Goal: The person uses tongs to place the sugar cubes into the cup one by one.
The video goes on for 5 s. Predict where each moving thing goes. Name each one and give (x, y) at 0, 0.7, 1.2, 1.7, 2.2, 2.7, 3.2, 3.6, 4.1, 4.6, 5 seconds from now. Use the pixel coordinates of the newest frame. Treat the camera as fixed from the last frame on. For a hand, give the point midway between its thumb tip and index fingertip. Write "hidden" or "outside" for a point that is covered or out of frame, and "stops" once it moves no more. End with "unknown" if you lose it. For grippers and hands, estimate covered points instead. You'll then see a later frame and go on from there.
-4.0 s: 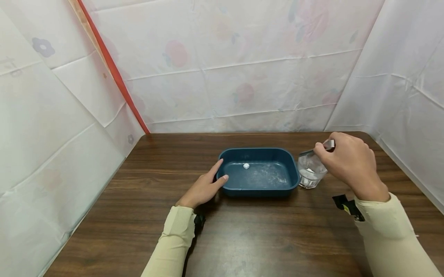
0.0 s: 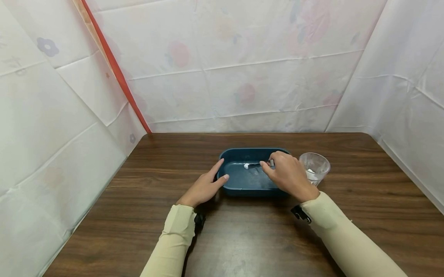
white sugar cube: (246, 165) (246, 165) (246, 165) (247, 165) (247, 165) (246, 165) (246, 165) (249, 165) (251, 164) (255, 166) (257, 166)

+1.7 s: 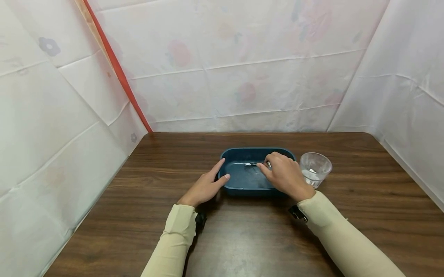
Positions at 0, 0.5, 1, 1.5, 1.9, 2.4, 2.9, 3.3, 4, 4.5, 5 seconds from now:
metal tongs: (257, 164) (258, 164) (258, 165) (259, 165) (260, 165) (262, 163) (263, 164) (266, 164) (274, 161) (281, 158) (291, 155)
white sugar cube: (248, 165) (248, 164) (247, 164) (247, 165) (250, 165) (252, 164) (256, 166) (258, 165) (267, 163) (273, 161) (282, 157)
right hand: (256, 168) (256, 170) (257, 170) (257, 169) (259, 168) (261, 167) (263, 167) (265, 166) (275, 163) (283, 159) (292, 154)

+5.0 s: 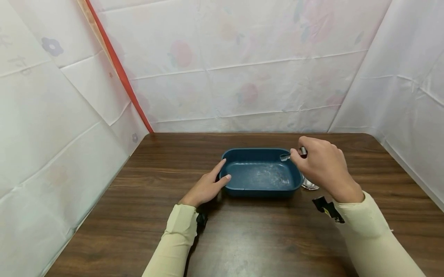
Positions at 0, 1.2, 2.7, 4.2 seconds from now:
metal tongs: (292, 155) (313, 151) (316, 156) (318, 153)
white sugar cube: (283, 158) (302, 155) (309, 167) hidden
right hand: (293, 155) (315, 150) (315, 153) (322, 151)

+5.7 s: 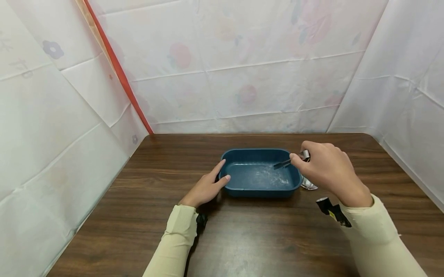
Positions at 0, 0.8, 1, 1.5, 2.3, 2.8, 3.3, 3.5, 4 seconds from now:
metal tongs: (291, 161) (272, 175) (271, 177) (269, 178) (262, 190) (258, 203) (260, 206) (260, 210) hidden
right hand: (293, 160) (273, 174) (271, 176) (267, 177) (262, 188) (257, 202) (261, 208) (268, 213) unknown

